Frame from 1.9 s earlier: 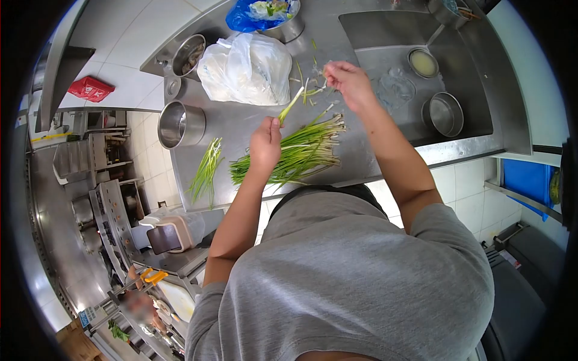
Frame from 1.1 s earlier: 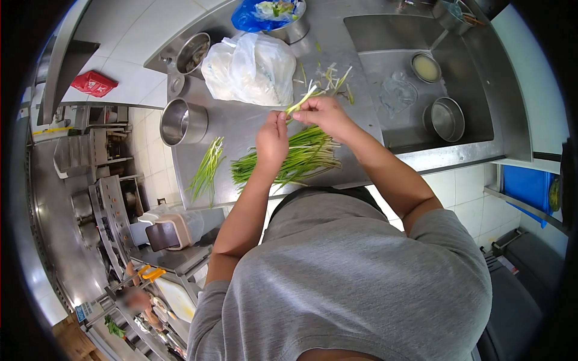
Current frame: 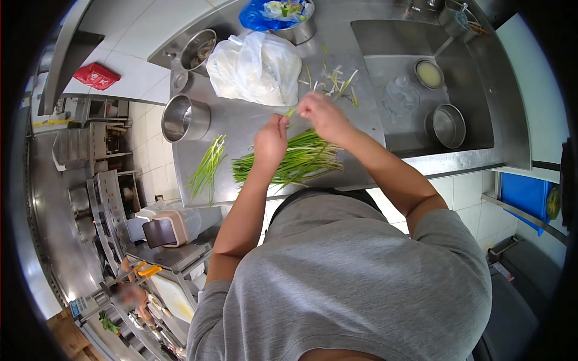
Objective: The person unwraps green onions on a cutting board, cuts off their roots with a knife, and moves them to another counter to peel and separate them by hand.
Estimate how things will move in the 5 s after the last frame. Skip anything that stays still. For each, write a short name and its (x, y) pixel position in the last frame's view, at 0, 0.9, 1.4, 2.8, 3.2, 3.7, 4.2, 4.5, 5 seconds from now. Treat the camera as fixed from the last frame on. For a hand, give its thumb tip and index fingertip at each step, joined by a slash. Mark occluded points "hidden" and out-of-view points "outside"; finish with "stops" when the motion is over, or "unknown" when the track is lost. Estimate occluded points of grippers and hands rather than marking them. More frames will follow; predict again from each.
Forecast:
few green onion stalks: (284, 120) (286, 125) (287, 118) (283, 91) (241, 96) (197, 119) (167, 155) (204, 164) hidden
left hand: (283, 118)/(282, 122) (285, 115)/(294, 124) (284, 114)/(290, 122) (245, 53)/(272, 43) (170, 76)/(192, 77) (119, 134)/(133, 134) (109, 158)/(125, 159) (206, 140)/(192, 132) (304, 161)/(290, 138)
right hand: (304, 114)/(305, 112) (295, 108)/(296, 107) (302, 93)/(301, 96) (263, 64)/(263, 59) (273, 108)/(263, 98) (308, 97)/(306, 96) (325, 85)/(323, 66) (323, 96)/(319, 79) (332, 106)/(330, 93)

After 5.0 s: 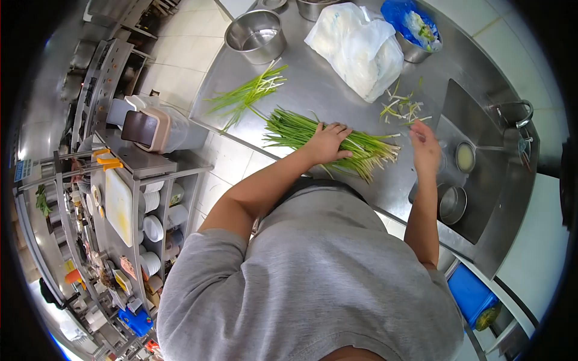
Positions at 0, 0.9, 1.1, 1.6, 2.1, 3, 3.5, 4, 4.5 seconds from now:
few green onion stalks: hidden (346, 134) (336, 130) (335, 127) (349, 117) (369, 117) (345, 109) (366, 113) (353, 110)
left hand: (351, 155)/(350, 128) (338, 136)/(339, 133) (345, 137)/(346, 132) (350, 128)/(347, 126) (361, 118)/(361, 118) (378, 116)/(372, 102) (352, 108)/(348, 95) (370, 112)/(365, 99) (359, 110)/(357, 98)
right hand: (409, 134)/(414, 123) (372, 149)/(372, 143) (362, 148)/(364, 143) (386, 133)/(385, 130) (407, 118)/(405, 115) (387, 119)/(385, 117) (435, 119)/(431, 113) (385, 126)/(383, 125) (416, 116)/(419, 108)

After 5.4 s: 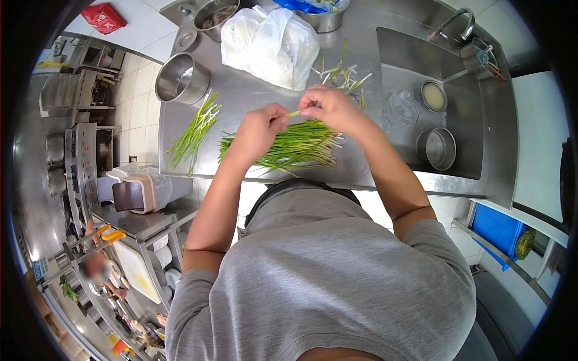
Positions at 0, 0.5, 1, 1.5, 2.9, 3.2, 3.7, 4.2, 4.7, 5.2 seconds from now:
few green onion stalks: (278, 120) (261, 107) (270, 99) (255, 102) (266, 102) (282, 110) (254, 99) (269, 106) (284, 84) (259, 82)
left hand: (285, 120)/(285, 117) (267, 106)/(267, 105) (280, 97)/(278, 100) (260, 98)/(260, 102) (271, 101)/(268, 103) (289, 107)/(284, 108) (261, 96)/(261, 99) (265, 83)/(267, 70) (269, 65)/(260, 55) (248, 71)/(247, 63)
right hand: (305, 113)/(305, 108) (321, 92)/(317, 81) (302, 108)/(301, 103) (347, 92)/(351, 82) (331, 88)/(328, 79) (312, 106)/(308, 99) (354, 82)/(351, 75) (335, 84)/(334, 77) (290, 95)/(279, 99) (302, 102)/(301, 104)

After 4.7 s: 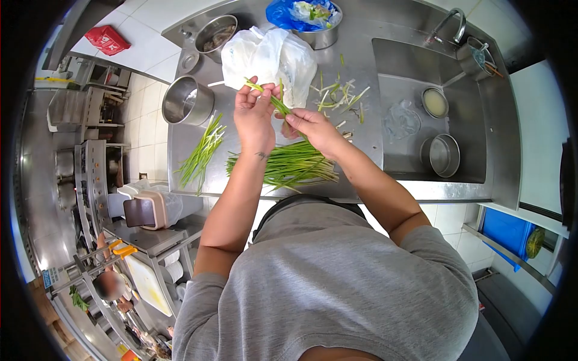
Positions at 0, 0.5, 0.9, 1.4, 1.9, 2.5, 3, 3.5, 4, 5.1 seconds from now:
few green onion stalks: (281, 107) (258, 106) (173, 131) hidden hidden hidden hidden hidden hidden hidden
few green onion stalks: hidden hidden hidden hidden hidden hidden hidden (291, 118) (312, 111) (212, 116)
left hand: (266, 90)/(256, 80) (246, 97)/(246, 88) (184, 132)/(182, 122) (211, 160)/(208, 146) (195, 167)/(193, 155) (268, 193)/(261, 156) (307, 155)/(292, 125) (295, 119)/(294, 121) (313, 107)/(311, 115) (182, 112)/(191, 110)
right hand: (288, 117)/(278, 121) (301, 123)/(300, 124) (355, 88)/(355, 89) (311, 107)/(307, 96) (263, 122)/(258, 118) (336, 118)/(331, 112) (331, 132)/(330, 128) (384, 67)/(382, 63) (333, 90)/(328, 87) (366, 75)/(360, 72)

